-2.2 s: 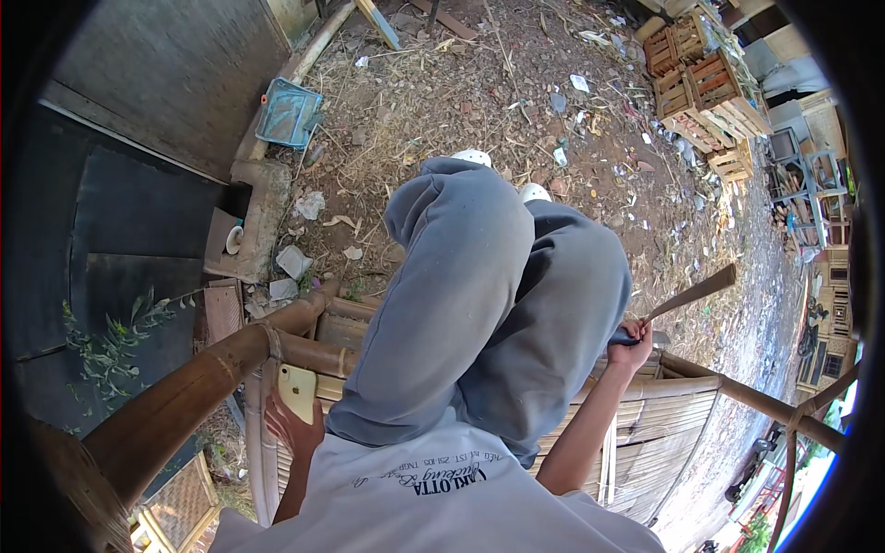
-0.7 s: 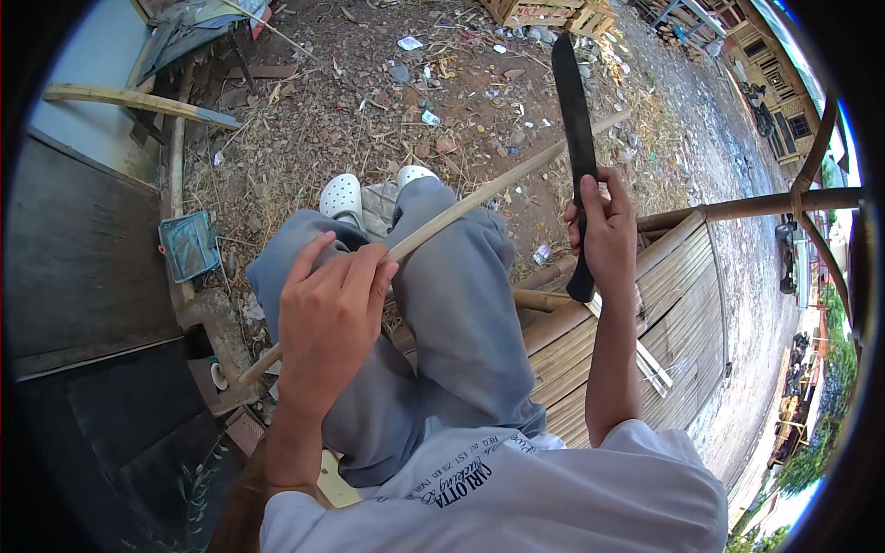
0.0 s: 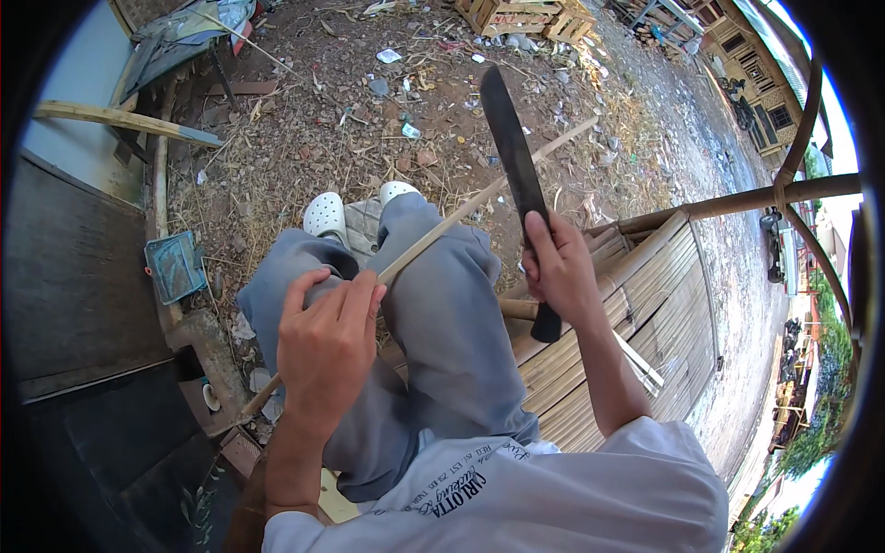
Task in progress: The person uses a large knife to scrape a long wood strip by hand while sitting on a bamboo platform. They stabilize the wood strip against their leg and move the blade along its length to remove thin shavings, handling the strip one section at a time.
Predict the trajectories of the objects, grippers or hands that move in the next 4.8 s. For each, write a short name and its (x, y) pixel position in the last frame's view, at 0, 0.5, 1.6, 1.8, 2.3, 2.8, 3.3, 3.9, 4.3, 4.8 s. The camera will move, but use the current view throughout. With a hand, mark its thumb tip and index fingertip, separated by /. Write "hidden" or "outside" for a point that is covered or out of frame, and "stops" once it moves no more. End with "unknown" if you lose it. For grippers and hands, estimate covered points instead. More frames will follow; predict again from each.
large knife with black handle: (524, 187) (572, 180) (544, 183) (539, 179) (533, 186) (497, 206) (571, 165) (515, 194) (552, 174) (543, 198)
right hand: (528, 211)/(527, 240) (574, 187)/(568, 211) (546, 200)/(543, 226) (543, 197)/(542, 225) (536, 204)/(534, 235) (508, 229)/(512, 256) (560, 181)/(550, 213) (522, 217)/(519, 247) (539, 197)/(534, 222) (545, 215)/(535, 235)

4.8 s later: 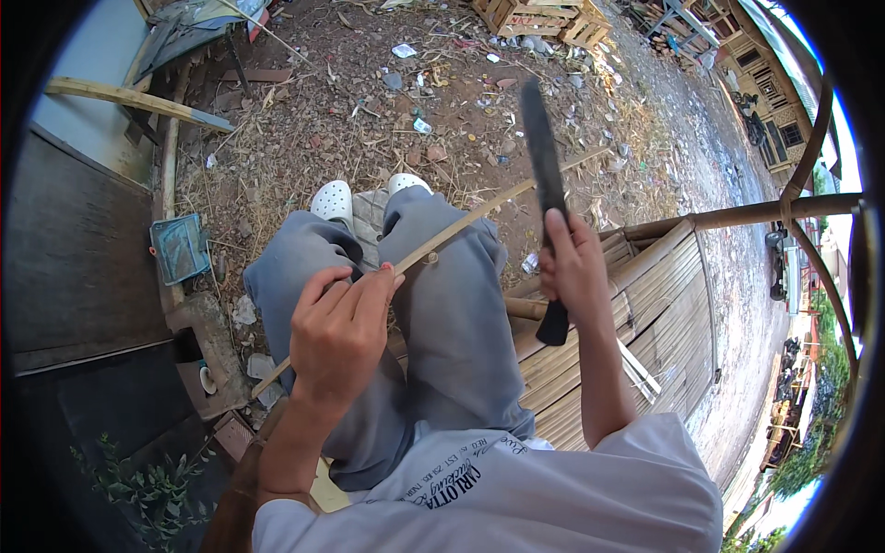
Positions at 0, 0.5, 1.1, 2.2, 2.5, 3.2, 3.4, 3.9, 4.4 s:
large knife with black handle: (550, 194) (472, 230) (503, 208) (474, 224) (475, 227) (475, 228) (561, 176) (485, 220) (564, 179)
right hand: (551, 211)/(540, 230) (487, 257)/(488, 280) (508, 229)/(507, 261) (488, 251)/(491, 278) (486, 255)/(492, 284) (498, 246)/(502, 277) (551, 195)/(545, 223) (493, 248)/(494, 273) (554, 196)/(549, 222)

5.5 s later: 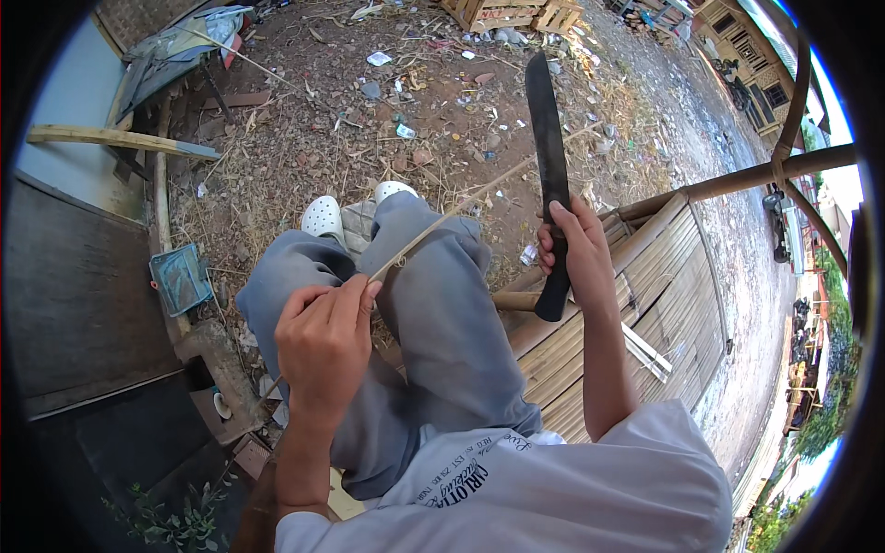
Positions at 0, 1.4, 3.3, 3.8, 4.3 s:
large knife with black handle: (553, 177) (545, 158) (435, 191) (491, 147) (476, 174)
long thin wood strip: (422, 236) (439, 253) (430, 229) (433, 239) (444, 228)
left hand: (378, 282)/(365, 279) (391, 291)/(369, 312) (403, 280)/(393, 276) (402, 286)/(390, 281) (395, 285)/(386, 284)
right hand: (553, 197)/(541, 211) (550, 205)/(551, 172) (465, 257)/(448, 216) (496, 219)/(488, 178) (509, 215)/(504, 178)

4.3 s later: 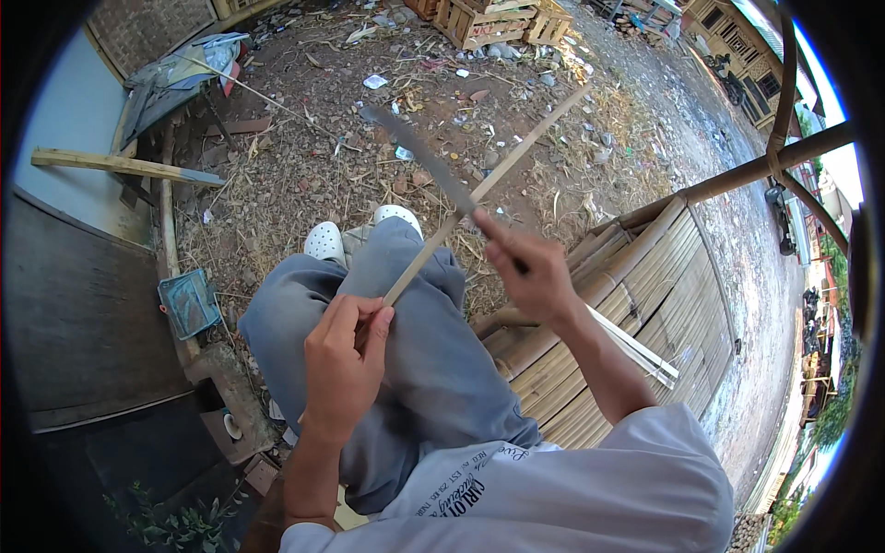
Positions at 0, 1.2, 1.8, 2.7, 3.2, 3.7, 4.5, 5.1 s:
large knife with black handle: (459, 196) (352, 184) (363, 295) (525, 221) (552, 250) (590, 208) (602, 214) (575, 217)
long thin wood strip: (429, 252) (375, 203) (393, 190) (221, 145) (274, 199) (321, 263) (327, 250) (343, 301)
left hand: (383, 309)/(376, 308) (342, 271)/(366, 295) (352, 287)/(373, 316) (188, 133)/(212, 109) (81, 178)/(98, 157) (135, 325)/(126, 306) (153, 375)/(149, 359) (172, 381)/(177, 363)
right hand: (494, 234)/(486, 198) (433, 229)/(380, 204) (439, 229)/(389, 204) (487, 292)/(491, 264) (533, 289)/(535, 267) (559, 241)/(559, 237) (576, 207)/(569, 195) (552, 214)/(549, 202)

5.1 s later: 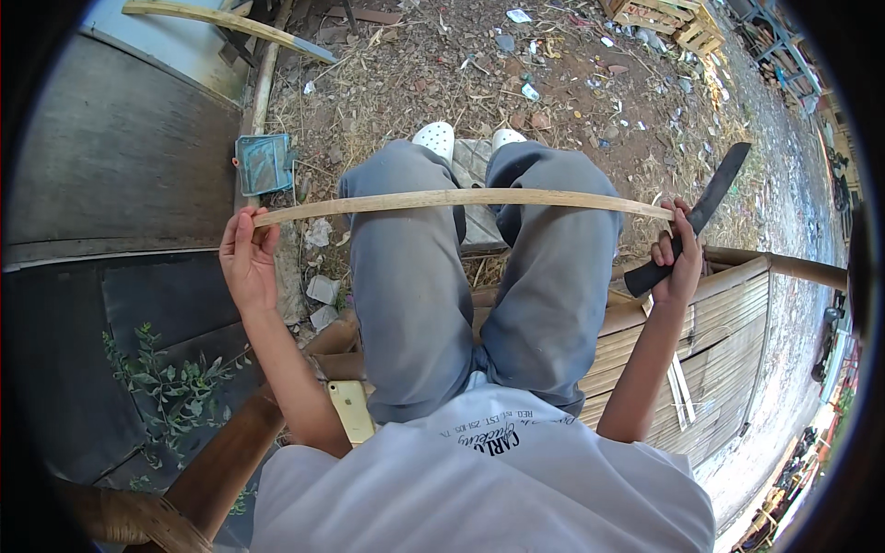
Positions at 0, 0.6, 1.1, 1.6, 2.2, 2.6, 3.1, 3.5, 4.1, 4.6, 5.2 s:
large knife with black handle: (696, 221) (639, 218) (690, 220) (717, 232) (734, 230) (751, 252) (743, 259) (755, 262) (712, 349) (651, 206) (536, 208)
long thin wood strip: (470, 196) (474, 196) (468, 225) (474, 224) (552, 263) (556, 239) (465, 219) (473, 187) (441, 150) (488, 203) (484, 278)
left hand: (233, 224)/(245, 207) (304, 210)/(321, 205) (236, 212)/(250, 206) (208, 203)/(222, 183) (195, 177)/(205, 167) (208, 158)/(232, 118) (272, 168)/(253, 130) (252, 146)/(257, 107) (352, 23)/(379, 21) (477, 210)/(474, 235) (474, 294)/(463, 301)
right hand: (679, 208)/(678, 196) (634, 198)/(633, 196) (689, 202)/(684, 197) (715, 208)/(713, 193) (719, 204)/(716, 184) (733, 223)/(734, 205) (738, 233)/(736, 214) (751, 237)/(746, 215) (610, 351)/(626, 327) (639, 233)/(644, 248) (575, 247)/(580, 225)

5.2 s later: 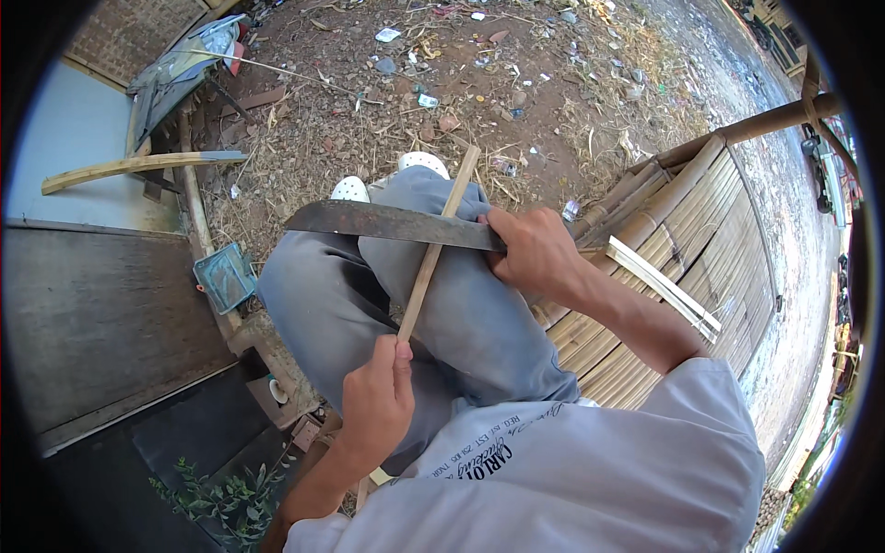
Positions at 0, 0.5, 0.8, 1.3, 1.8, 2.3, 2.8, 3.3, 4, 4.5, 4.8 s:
large knife with black handle: (436, 229) (522, 104) (426, 258) (425, 190) (421, 262) (418, 246) (422, 227) (552, 91) (411, 245) (430, 201) (418, 241)
long thin wood strip: (409, 321) (421, 329) (429, 300) (423, 281) (433, 294) (428, 278) (428, 295) (417, 309) (415, 291) (421, 300) (424, 295)
left hand: (404, 341)/(402, 349) (418, 340)/(420, 351) (427, 311)/(426, 332) (429, 295)/(422, 316) (431, 300)/(430, 333) (430, 288)/(429, 315) (432, 280)/(430, 308) (416, 308)/(420, 346) (424, 299)/(420, 316) (429, 309)/(425, 330) (430, 301)/(427, 322)
right hand: (491, 246)/(487, 221) (534, 161)/(543, 171) (486, 256)/(496, 248) (492, 185)/(494, 171) (491, 261)/(489, 242) (476, 242)/(469, 214) (482, 222)/(481, 211) (551, 135)/(568, 153) (434, 260)/(482, 220) (451, 219)/(503, 207) (444, 269)/(496, 237)

